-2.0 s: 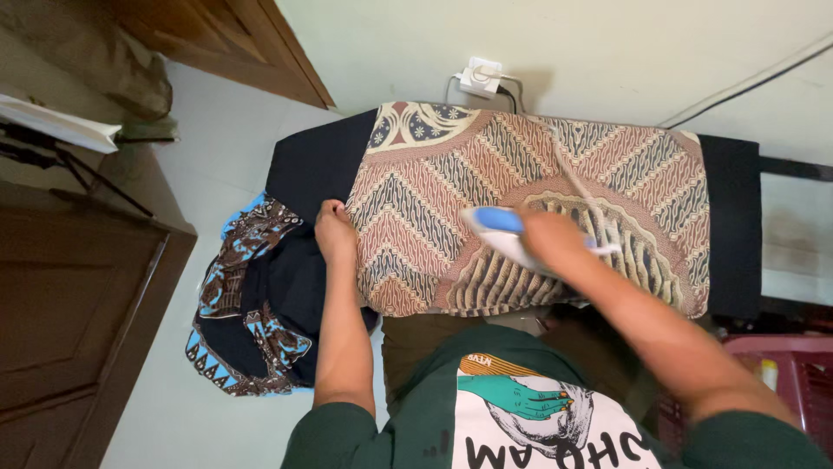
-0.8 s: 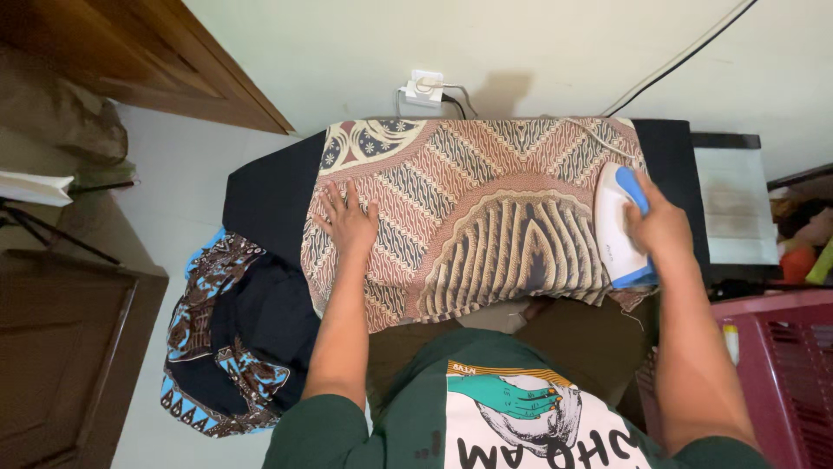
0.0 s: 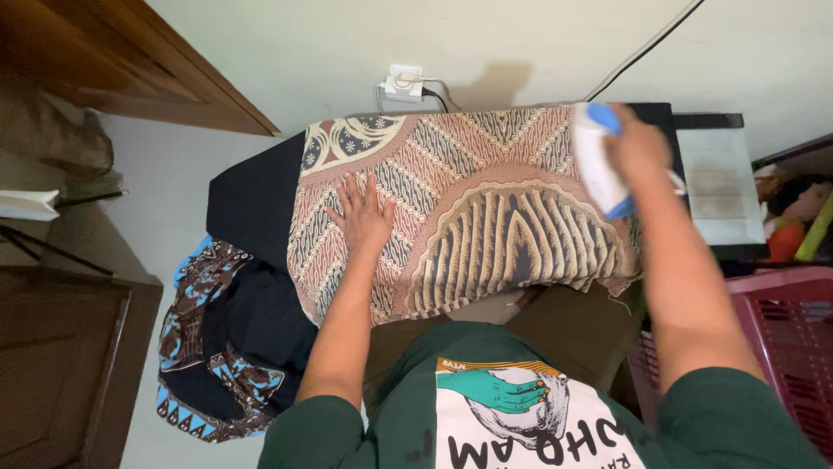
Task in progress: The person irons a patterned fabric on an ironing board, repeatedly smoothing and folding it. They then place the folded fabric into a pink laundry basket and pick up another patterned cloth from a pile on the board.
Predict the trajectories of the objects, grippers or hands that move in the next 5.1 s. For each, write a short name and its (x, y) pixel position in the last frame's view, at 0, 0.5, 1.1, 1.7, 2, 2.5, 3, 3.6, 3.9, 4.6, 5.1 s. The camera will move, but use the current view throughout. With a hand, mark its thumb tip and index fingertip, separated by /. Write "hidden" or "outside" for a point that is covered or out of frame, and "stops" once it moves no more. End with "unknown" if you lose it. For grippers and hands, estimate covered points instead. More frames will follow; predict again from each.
white and blue clothes iron: (603, 159) (492, 248) (390, 158) (337, 166) (329, 213) (502, 240) (407, 222) (567, 198) (440, 205) (623, 221) (634, 165)
left hand: (393, 197)/(369, 173) (346, 213)/(346, 199) (299, 219)/(291, 230) (285, 223)/(281, 232) (275, 227)/(279, 231) (276, 228)/(279, 233) (354, 206)/(331, 185) (360, 211)/(329, 190) stops
right hand: (609, 141)/(619, 106) (490, 250)/(469, 218) (385, 154)/(367, 121) (338, 150)/(323, 135) (324, 204)/(300, 192) (506, 243)/(478, 225) (413, 217)/(390, 200) (572, 181)/(569, 158) (435, 194)/(414, 175) (623, 204)/(623, 177) (641, 140)/(644, 117)

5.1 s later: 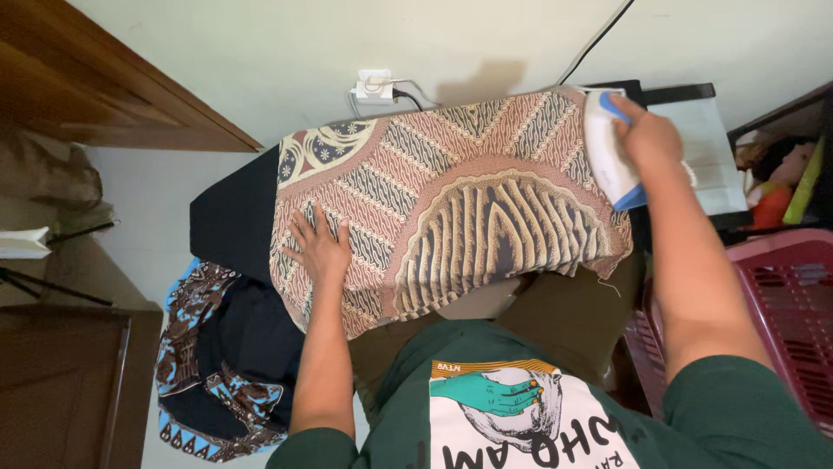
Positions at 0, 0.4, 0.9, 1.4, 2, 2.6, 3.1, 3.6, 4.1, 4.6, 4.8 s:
white and blue clothes iron: (612, 150) (657, 178) (666, 169) (666, 169) (666, 169) (666, 169) (649, 164) (564, 178) (601, 114) (565, 236) (551, 214)
mauve and beige batik fabric: (449, 206) (449, 206) (447, 200) (452, 199) (449, 168) (450, 190) (440, 186) stops
left hand: (343, 223)/(316, 205) (313, 240)/(298, 223) (291, 261)/(288, 272) (247, 194)/(271, 185) (271, 178)/(283, 184) (268, 249)/(266, 259) (382, 232)/(367, 203) (458, 231)/(447, 192) (460, 237)/(445, 193) (453, 256)/(453, 247) (452, 252)/(453, 248)
right hand: (617, 124)/(617, 101) (659, 156)/(662, 125) (615, 231)/(634, 220) (625, 144)/(605, 131) (611, 147)/(617, 144) (642, 215)/(656, 216) (661, 183)/(676, 160) (581, 172)/(561, 136) (605, 105)/(619, 83) (582, 253)/(579, 237) (568, 213)/(563, 199)

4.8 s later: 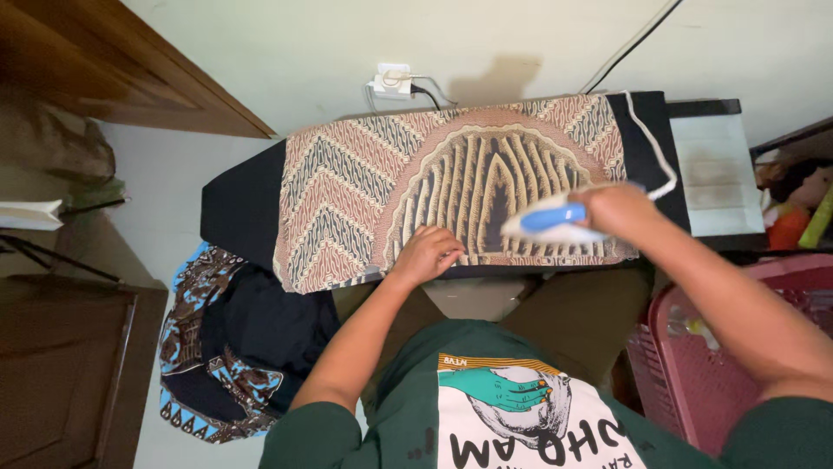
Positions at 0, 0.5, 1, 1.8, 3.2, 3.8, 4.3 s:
white and blue clothes iron: (560, 223) (544, 156) (502, 162) (419, 209) (317, 233) (292, 217) (275, 249)
left hand: (457, 255)/(458, 251) (454, 254)/(453, 253) (452, 255)/(454, 247) (294, 232)/(270, 228) (260, 233)/(267, 237) (254, 255)/(261, 253) (250, 266)/(246, 257)
right hand: (577, 223)/(573, 208) (547, 162)/(547, 143) (512, 159)/(506, 139) (435, 204)/(428, 190) (327, 235)/(329, 223) (291, 216)/(298, 202) (271, 251)/(279, 231)

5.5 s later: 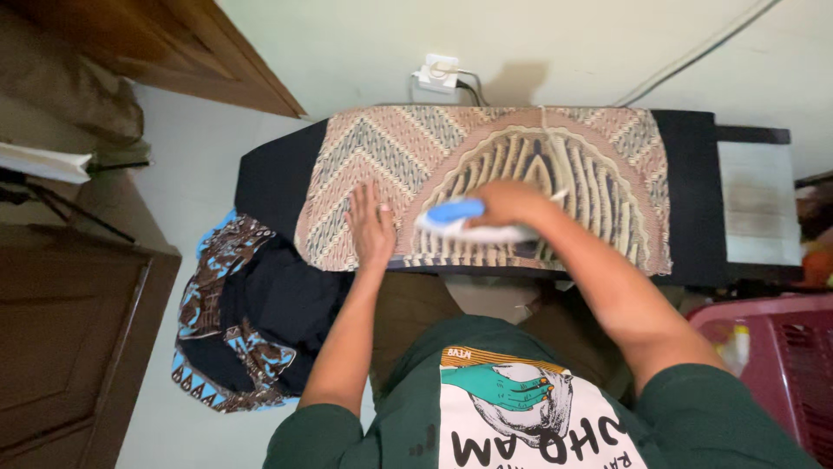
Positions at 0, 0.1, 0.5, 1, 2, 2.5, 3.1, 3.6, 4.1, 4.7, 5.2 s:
white and blue clothes iron: (474, 221) (474, 249) (654, 225) (646, 251) (807, 234) (778, 240) stops
mauve and beige batik fabric: (487, 190) (487, 190) (487, 190) (487, 190) (487, 190) (487, 190) (425, 199) (454, 223) (373, 171) (520, 129) (517, 123)
left hand: (385, 206)/(368, 181) (384, 199)/(363, 179) (524, 233)/(516, 194) (526, 241)/(520, 199) (527, 246)/(524, 209) (521, 254)/(524, 245) (519, 199)/(505, 185) (435, 104)/(433, 103) (296, 163)/(308, 149) (373, 114)/(376, 113) (319, 131)/(322, 119)
right hand: (466, 230)/(466, 215) (472, 257)/(476, 236) (620, 206)/(648, 200) (601, 249)/(611, 231) (749, 217)/(765, 227) (668, 197)/(679, 200) (518, 267)/(498, 236) (620, 318)/(607, 316) (452, 257)/(478, 191) (640, 103)/(652, 98) (698, 181)/(699, 142)

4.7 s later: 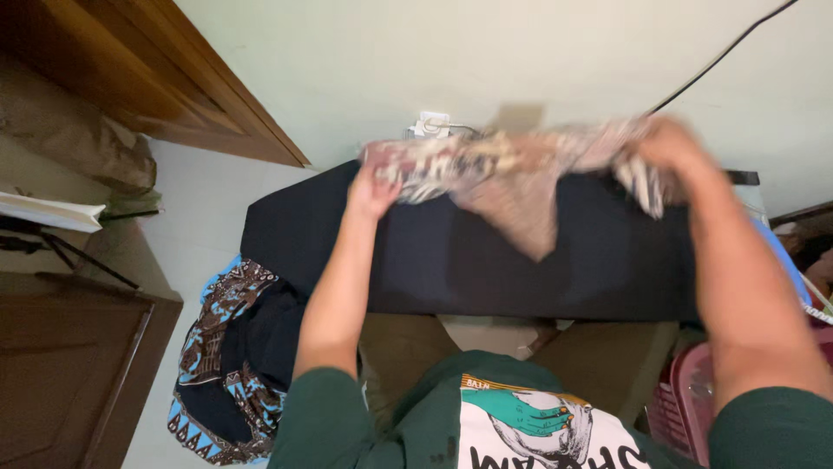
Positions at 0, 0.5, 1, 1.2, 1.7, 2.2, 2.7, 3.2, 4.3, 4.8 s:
mauve and beige batik fabric: (514, 169) (510, 165) (513, 226) (529, 204) (476, 184) (476, 215) (500, 197) (488, 221) (482, 237) (492, 237)
left hand: (376, 158)/(379, 157) (326, 174)/(329, 163) (383, 207)/(376, 203) (343, 118)/(363, 115) (254, 207)/(267, 188) (283, 231)/(298, 218) (232, 235)/(236, 223) (277, 284)/(288, 273) (293, 229)/(290, 221) (263, 227)/(249, 216)
right hand: (623, 146)/(633, 141) (678, 217)/(675, 182) (636, 295)/(632, 283) (678, 208)/(686, 205) (764, 228)/(757, 226) (675, 251)/(666, 242) (774, 242)/(784, 224) (690, 289)/(683, 272) (510, 236)/(515, 212) (446, 220)/(449, 195)

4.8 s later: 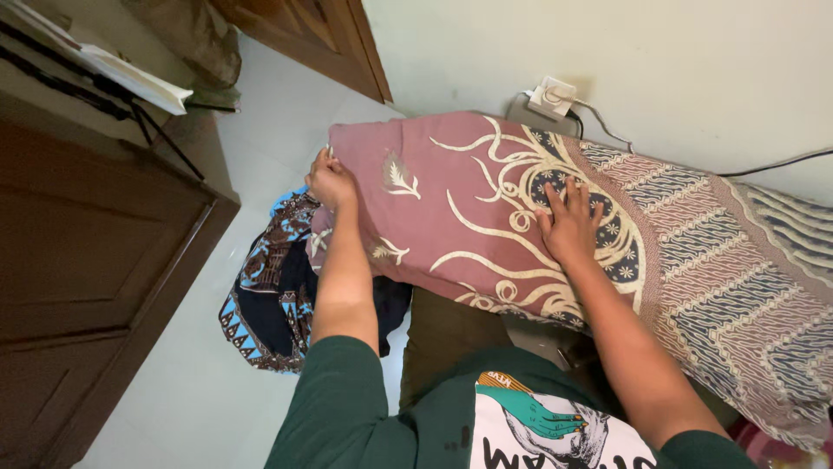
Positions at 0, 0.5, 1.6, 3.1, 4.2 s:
white and blue clothes iron: (828, 334) (828, 334) (828, 334) (704, 233) (614, 291)
left hand: (337, 165)/(326, 149) (357, 138)/(357, 124) (427, 138)/(404, 114) (576, 219)/(552, 187) (505, 213)/(498, 186)
right hand: (537, 212)/(548, 185) (532, 209)/(544, 181) (711, 212)/(728, 198) (667, 221)/(646, 195) (588, 296)/(569, 276)

